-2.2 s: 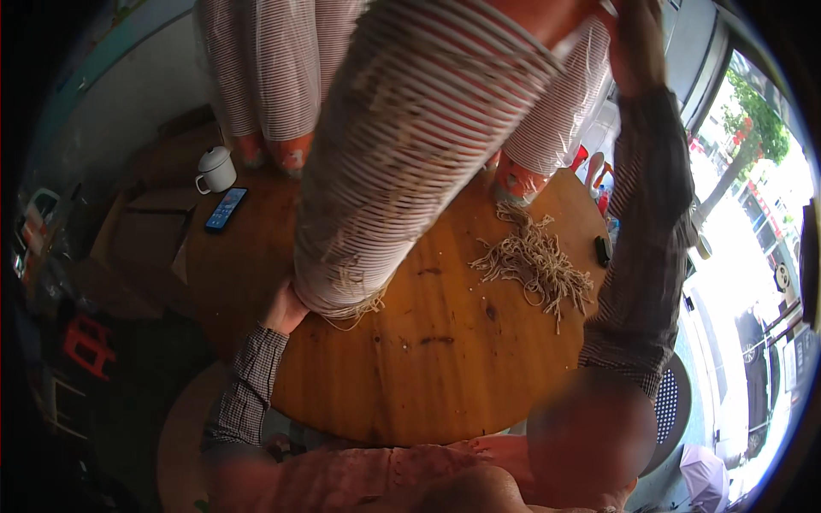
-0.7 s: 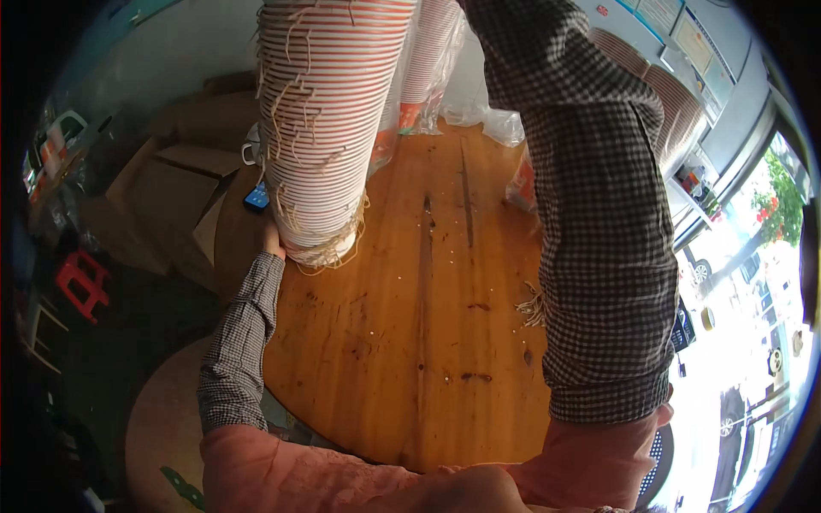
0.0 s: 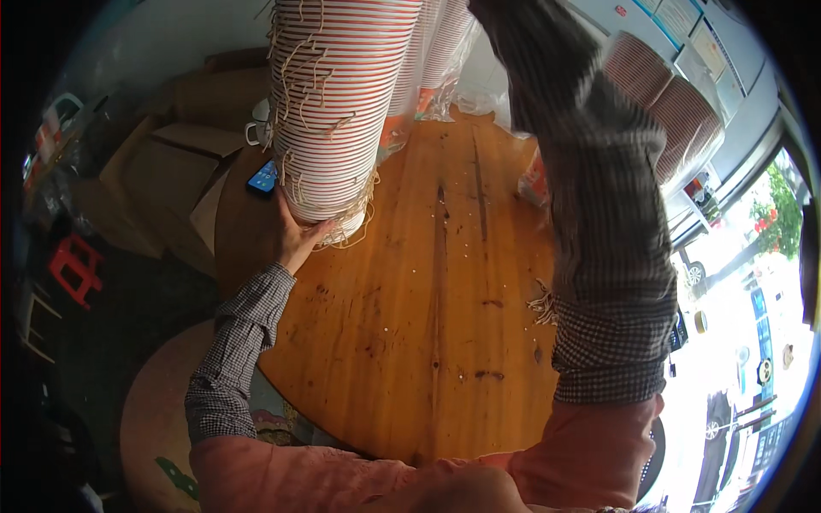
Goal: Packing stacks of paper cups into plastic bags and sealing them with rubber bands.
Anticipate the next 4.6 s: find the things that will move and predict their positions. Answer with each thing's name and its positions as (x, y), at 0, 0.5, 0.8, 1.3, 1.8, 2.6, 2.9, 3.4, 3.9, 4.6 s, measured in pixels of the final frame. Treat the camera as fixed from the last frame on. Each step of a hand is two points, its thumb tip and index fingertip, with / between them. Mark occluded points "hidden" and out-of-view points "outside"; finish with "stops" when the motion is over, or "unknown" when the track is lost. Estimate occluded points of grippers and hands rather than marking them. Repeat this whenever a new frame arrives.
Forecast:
stack of paper cups with twine handles: (333, 96) (337, 81) (314, 83) (330, 91) (321, 91) (331, 85) stops
plastic-wrapped stack of paper cups: (404, 83) (404, 83) (404, 83) (407, 90) (449, 103) (559, 133) (611, 166) (539, 273) (542, 137) (572, 113)
left hand: (330, 222)/(284, 180) (326, 196)/(288, 163) (316, 196)/(278, 172) (323, 185)/(290, 164) (317, 186)/(282, 168) (370, 226)/(356, 204) (466, 249)/(496, 262) (481, 223)/(508, 225) (477, 163)/(484, 161) (473, 131)/(485, 133)
right hand: outside (459, 170)/(474, 134) (417, 121)/(438, 100) (418, 86)/(425, 83) (481, 147)/(479, 146) (621, 14)/outside (711, 125)/(727, 110) (524, 393)/(527, 384) (492, 196)/(498, 185) (501, 126)/(500, 121)

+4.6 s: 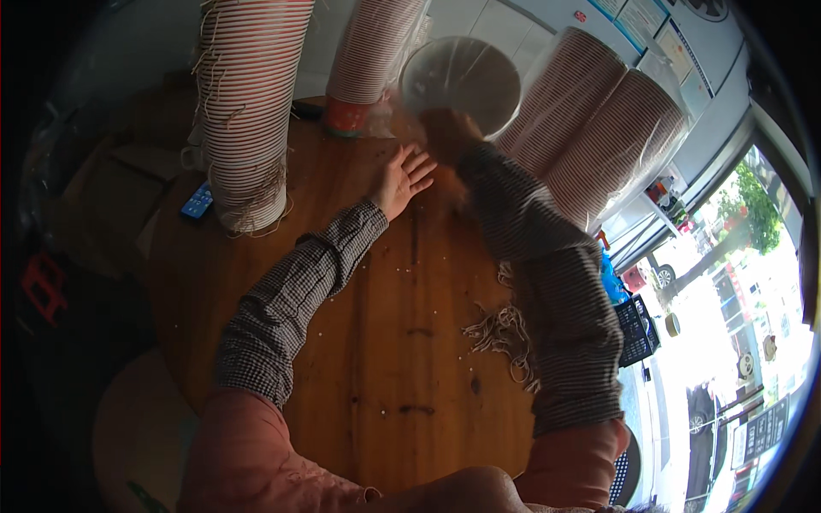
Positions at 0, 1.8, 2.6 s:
plastic-wrapped stack of paper cups: (459, 96) (447, 122) (485, 278)
left hand: (397, 143)/(414, 144) (350, 244)/(366, 250) (402, 234)/(458, 228)
right hand: (424, 134)/(424, 130) (482, 123)/(487, 112) (475, 441)/(484, 426)

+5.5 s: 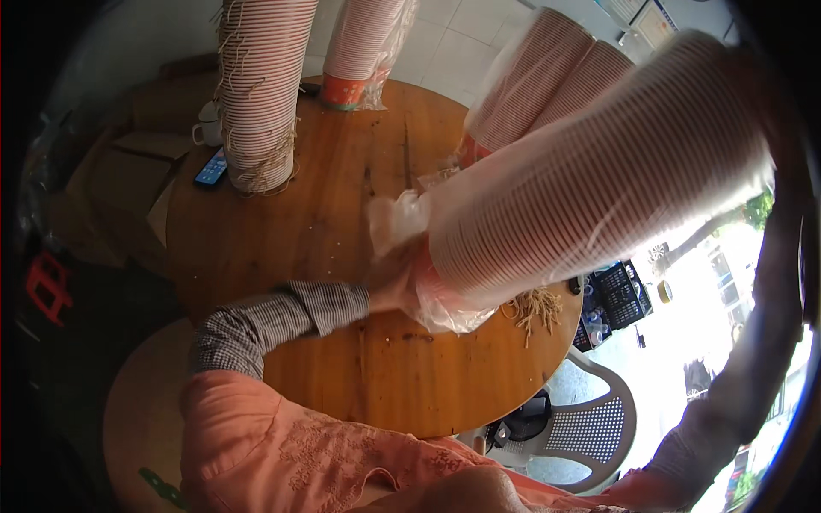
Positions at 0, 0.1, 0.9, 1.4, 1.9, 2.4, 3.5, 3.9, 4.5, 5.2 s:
stack of paper cups with twine handles: (263, 83) (263, 83) (263, 83) (263, 83) (263, 83) (263, 83) (263, 83) (243, 70) (301, 94) (359, 67)
plastic-wrapped stack of paper cups: (584, 192) (563, 172) (435, 186) (409, 158) stops
long clear plastic bag: (404, 231) (393, 238) (409, 356) (389, 335) (371, 364) (342, 357) (200, 197) (207, 179) (265, 253) (335, 344)
left hand: (431, 296)/(430, 232) (447, 301)/(431, 234) (410, 398)/(408, 394) (284, 324)/(298, 313) (218, 343)/(220, 325) (170, 340)/(166, 296) (177, 164)/(181, 164) (198, 150)/(202, 149) (240, 225)/(244, 219) (342, 327)/(334, 300)
right hand: (739, 70)/(737, 65) (721, 50)/(720, 47) (400, 254)/(412, 249) (493, 267)/(491, 259) (513, 336)/(515, 341) (457, 287)/(443, 281) (310, 123)/(303, 133) (285, 113)/(270, 127) (334, 186)/(313, 189) (434, 247)/(418, 230)

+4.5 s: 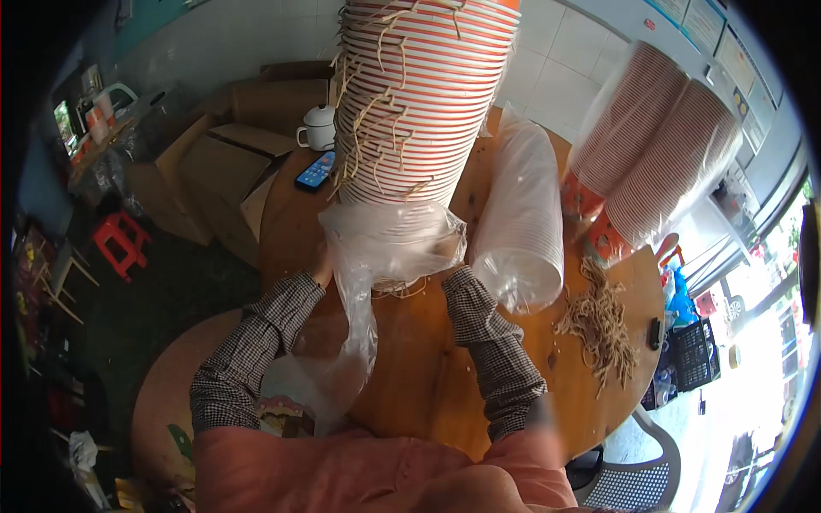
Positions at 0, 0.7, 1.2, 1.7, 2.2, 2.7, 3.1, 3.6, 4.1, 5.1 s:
stack of paper cups with twine handles: (413, 115) (439, 114) stops
long clear plastic bag: (362, 263) (439, 373) (469, 315) (447, 207) (436, 172) (391, 145) (469, 137) (446, 101) outside (492, 46)
left hand: (340, 231)/(344, 226) (447, 348)/(442, 322) (393, 322)/(406, 317) (450, 51)/(444, 116) (327, 73)/(320, 90) outside outside (288, 21)/(332, 20) (350, 114)/(339, 84) (359, 106)/(367, 98)
right hand: (440, 209)/(418, 209) (545, 285)/(534, 268) (629, 149)/(604, 88) (673, 192)/(723, 102) (708, 143)/(658, 132) outside (533, 31)/(523, 28) (518, 167)/(515, 152) (524, 171)/(512, 162) (510, 223)/(502, 231)

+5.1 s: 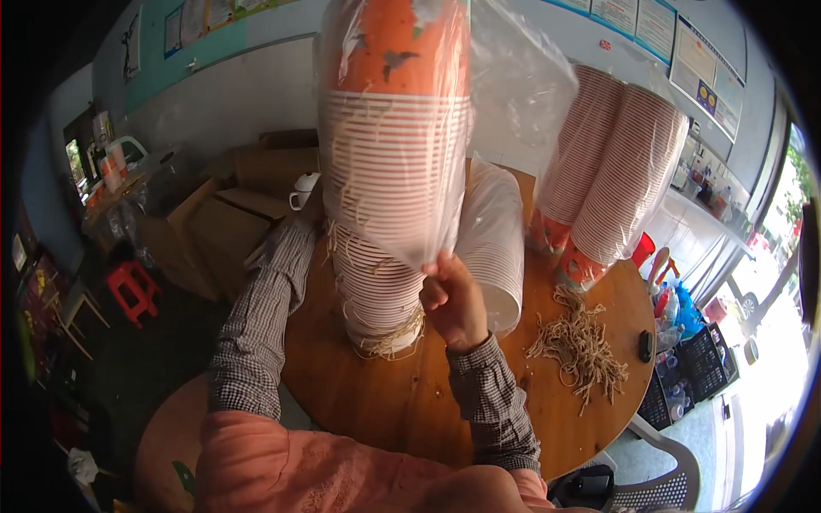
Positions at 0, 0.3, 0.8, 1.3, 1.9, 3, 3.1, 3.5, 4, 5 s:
stack of paper cups with twine handles: (391, 173) (391, 173) (391, 173) (410, 189) (406, 182) (417, 225) (411, 224) (406, 226) (426, 233) (406, 297)
long clear plastic bag: (423, 109) (391, 168) (415, 193) (413, 192) (409, 181) (417, 229) (412, 228) (406, 230) (424, 236) (403, 286)
left hand: (334, 171)/(341, 164) (332, 278)/(336, 270) (308, 229)/(314, 207) (353, 292)/(353, 283) (354, 282)/(349, 269) (352, 280)/(366, 273) (347, 287)/(359, 280) (321, 294)/(333, 280) (347, 262)/(360, 251) (331, 300)/(352, 301)
right hand: (447, 253)/(441, 260) (437, 321)/(436, 326) (474, 273)/(483, 248) (446, 305)/(436, 297) (433, 293)/(442, 271) (467, 299)/(446, 296) (458, 301)/(440, 307) (458, 327)/(466, 304) (429, 325)/(470, 287) (457, 316)/(450, 304)

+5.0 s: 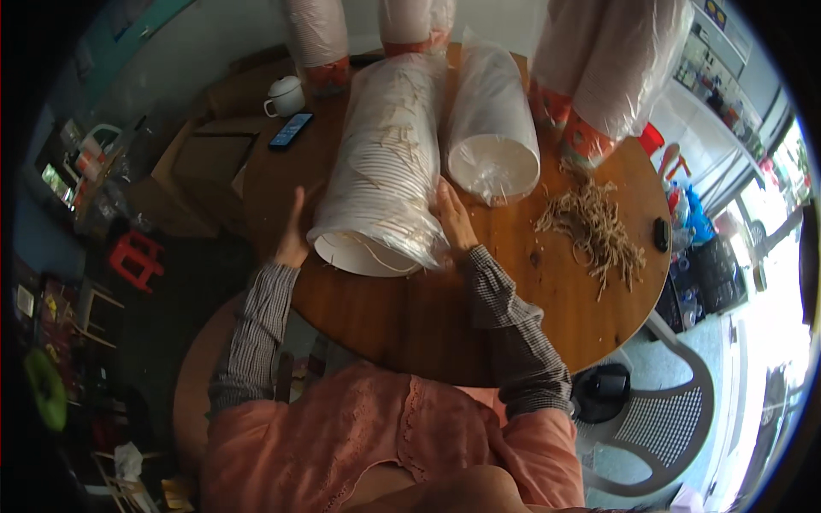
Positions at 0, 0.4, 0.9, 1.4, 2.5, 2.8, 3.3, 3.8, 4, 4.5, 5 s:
long clear plastic bag: (387, 160) (391, 169) (392, 167) (385, 194) (397, 247) (379, 285) (375, 330) (397, 321) (397, 321) (377, 275) (388, 235)
left hand: (309, 188)/(334, 187) (334, 237)/(327, 237) (325, 227)/(317, 215) (329, 231)/(316, 217) (305, 317)/(305, 303) (307, 387)/(307, 371) (296, 440)/(312, 427) (304, 385)/(272, 358) (359, 360)/(331, 345) (399, 388)/(411, 362) (389, 443)/(397, 421)
right hand: (450, 185)/(443, 176) (431, 274)/(443, 254) (423, 278)/(430, 260) (387, 341)/(374, 322) (523, 342)/(522, 327) (524, 404)/(517, 389) (512, 465)/(508, 451) (540, 423)/(576, 407) (515, 375)/(534, 357) (423, 315)/(389, 308) (424, 317)/(420, 299)

